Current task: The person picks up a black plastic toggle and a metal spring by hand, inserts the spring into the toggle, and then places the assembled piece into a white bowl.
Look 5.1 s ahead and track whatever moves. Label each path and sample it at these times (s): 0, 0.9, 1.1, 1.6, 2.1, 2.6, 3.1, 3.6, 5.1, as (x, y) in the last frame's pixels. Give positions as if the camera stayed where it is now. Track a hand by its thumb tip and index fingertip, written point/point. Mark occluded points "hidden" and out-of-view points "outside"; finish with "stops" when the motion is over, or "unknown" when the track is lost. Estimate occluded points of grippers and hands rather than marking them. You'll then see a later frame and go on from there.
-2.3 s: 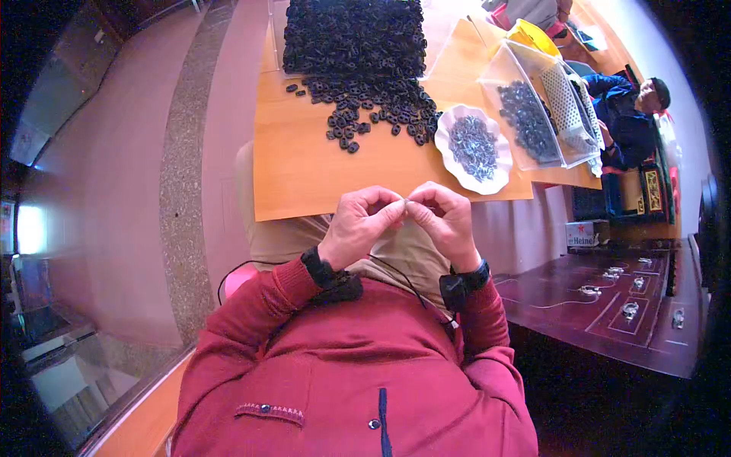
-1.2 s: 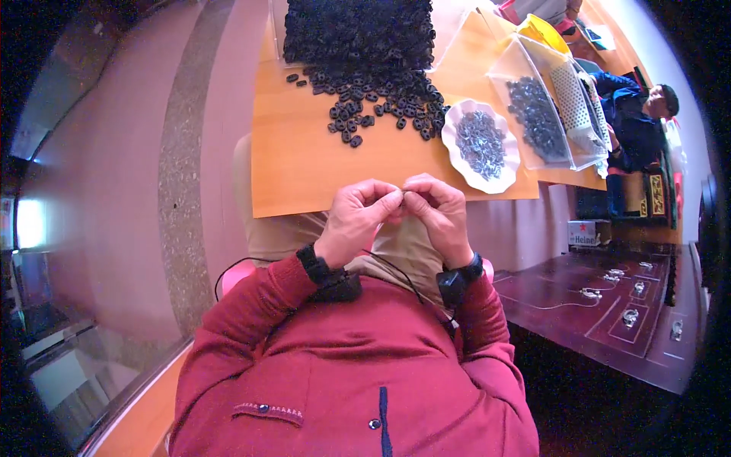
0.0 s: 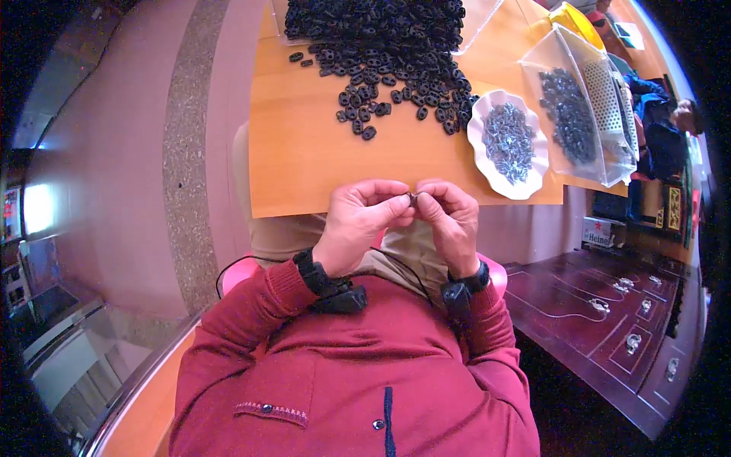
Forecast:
black oval toggle housing: (421, 113) (421, 113) (421, 113) (421, 113) (421, 113) (415, 141) (418, 162) (421, 165) (418, 183)
small black toggle plunger: (410, 199) (410, 200) (411, 201) (410, 197) (398, 183) (392, 176) (390, 176) hidden (392, 184)
small metal spring: (415, 198) (413, 199) (413, 200) (413, 195) (402, 179) (395, 174) hidden hidden (398, 179)
left hand: (402, 198)/(405, 191) (404, 200)/(406, 193) (406, 204)/(408, 197) (404, 196)/(407, 188) (394, 185)/(396, 177) (386, 178)/(389, 170) (384, 177)/(386, 166) unknown
right hand: (422, 199)/(418, 194) (420, 201)/(416, 199) (418, 203)/(416, 202) (419, 197)/(413, 191) (436, 138)/(439, 122) (421, 147)/(426, 138) (422, 168)/(425, 153) (422, 173)/(424, 156) (419, 194)/(416, 174)

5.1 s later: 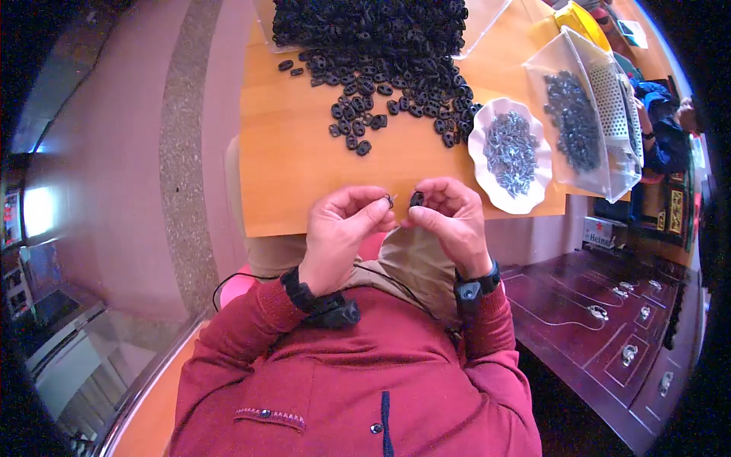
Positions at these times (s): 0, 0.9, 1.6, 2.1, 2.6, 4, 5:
black oval toggle housing: (416, 200) (417, 198) (409, 204) (405, 204) (404, 202) (401, 203) (410, 198)
right hand: (416, 210)/(414, 189) (420, 201)/(415, 188) (406, 218)/(405, 192) (402, 220)/(403, 193) (405, 215)/(400, 190) (404, 215)/(401, 193) (411, 210)/(407, 187)

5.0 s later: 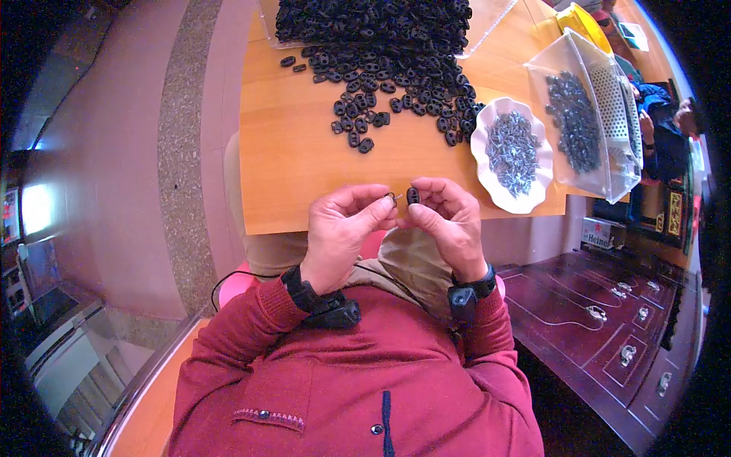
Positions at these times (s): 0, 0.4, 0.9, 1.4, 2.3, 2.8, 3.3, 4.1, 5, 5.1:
black oval toggle housing: (412, 197) (413, 197) (408, 202) (405, 205) (410, 216) (408, 215) (408, 212) (419, 212) hidden hidden
small black toggle plunger: (392, 199) (393, 201) (396, 204) (399, 207) (406, 216) (405, 215) hidden hidden hidden hidden
left hand: (384, 201)/(385, 192) (387, 205)/(389, 195) (388, 206)/(392, 198) (392, 207)/(397, 198) (399, 216)/(403, 210) (400, 217)/(404, 217) (395, 209)/(401, 204) (405, 214)/(408, 210) (406, 205)/(406, 201) (407, 205)/(407, 201)
right hand: (413, 209)/(409, 185) (416, 210)/(412, 187) (412, 215)/(409, 190) (410, 218)/(406, 194) (413, 232)/(410, 205) (411, 231)/(407, 208) (399, 221)/(403, 195) (422, 217)/(424, 201) (465, 150)/(465, 138) (452, 141)/(451, 125)

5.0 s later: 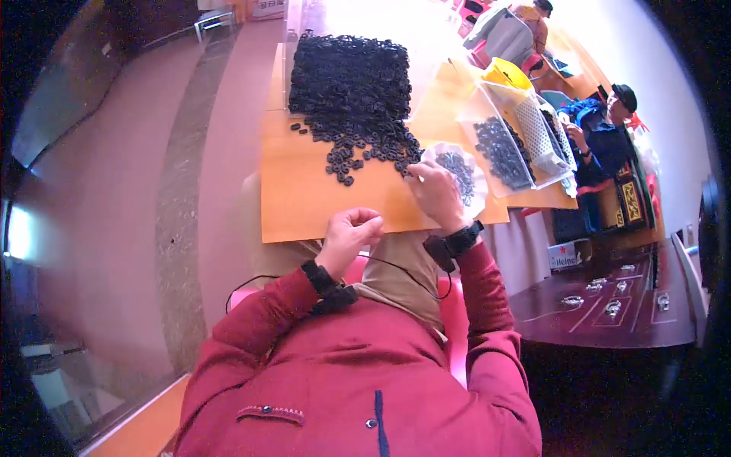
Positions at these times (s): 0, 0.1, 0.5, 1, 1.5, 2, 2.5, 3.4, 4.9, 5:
small black toggle plunger: hidden hidden hidden hidden hidden (385, 163) (384, 185) (383, 214) (383, 220) (383, 220)
left hand: (378, 219)/(379, 219) (379, 220)/(379, 219) (380, 219)/(381, 219) (378, 216)/(379, 217) (377, 214)/(377, 214) (373, 211)/(375, 210) (370, 207)/(371, 203) (368, 208)/(368, 202) (379, 219)/(380, 218) (379, 220)/(380, 218)
right hand: (414, 178)/(413, 171) (405, 174)/(403, 165) (391, 164)/(388, 155) (386, 175)/(382, 168) (386, 177)/(383, 171) (391, 169)/(388, 160) (391, 188)/(389, 179) (388, 225)/(390, 215) (436, 207)/(443, 194) (434, 207)/(441, 191)

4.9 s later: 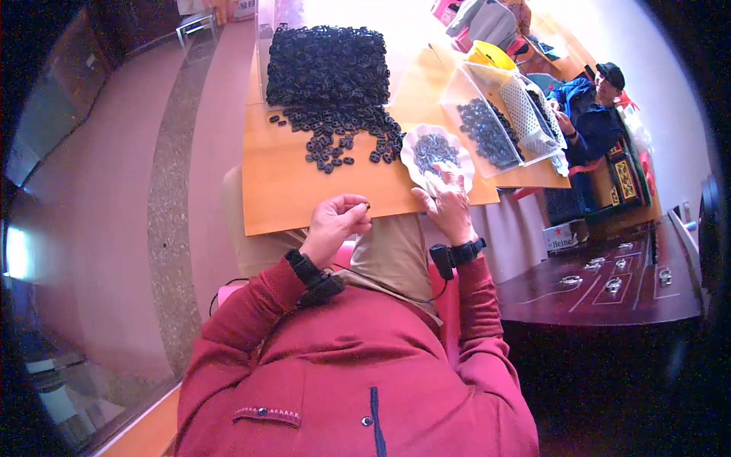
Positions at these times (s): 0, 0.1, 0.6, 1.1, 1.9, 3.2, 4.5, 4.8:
right hand: (422, 190)/(429, 176) (420, 190)/(427, 173) (417, 189)/(426, 170) (416, 190)/(423, 174) (418, 187)/(420, 180) (431, 177)/(435, 176) (377, 210)/(374, 206) (377, 212)/(373, 208)

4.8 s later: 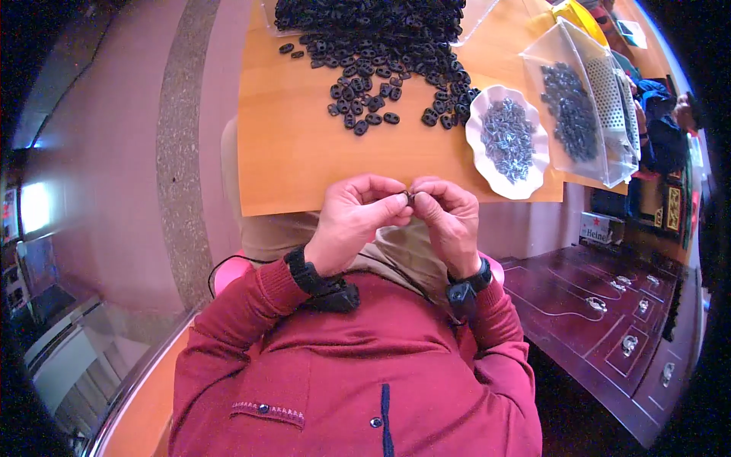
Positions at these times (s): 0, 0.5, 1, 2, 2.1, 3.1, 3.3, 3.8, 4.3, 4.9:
small black toggle plunger: (408, 198) (407, 199) (405, 200) (388, 176) stops
small metal spring: (412, 197) (411, 197) (408, 198) (392, 172) (392, 172) (391, 170) (390, 170) (394, 173) stops
black oval toggle housing: (391, 118) (391, 118) (391, 118) (391, 118) (391, 118) (400, 132) (405, 140) (400, 164) (398, 163) (403, 165)
left hand: (399, 197)/(401, 190) (400, 199)/(403, 192) (400, 202)/(403, 195) (380, 177)/(382, 171) (380, 177)/(382, 170) (378, 175)/(380, 168) (379, 175)/(378, 167) (381, 179)/(383, 170) stops
right hand: (420, 199)/(416, 191) (417, 201)/(413, 195) (413, 203)/(411, 195) (416, 137)/(415, 123) (415, 134)/(414, 119) (405, 135)/(408, 127) (408, 146)/(412, 135) (403, 174)/(404, 160) stops

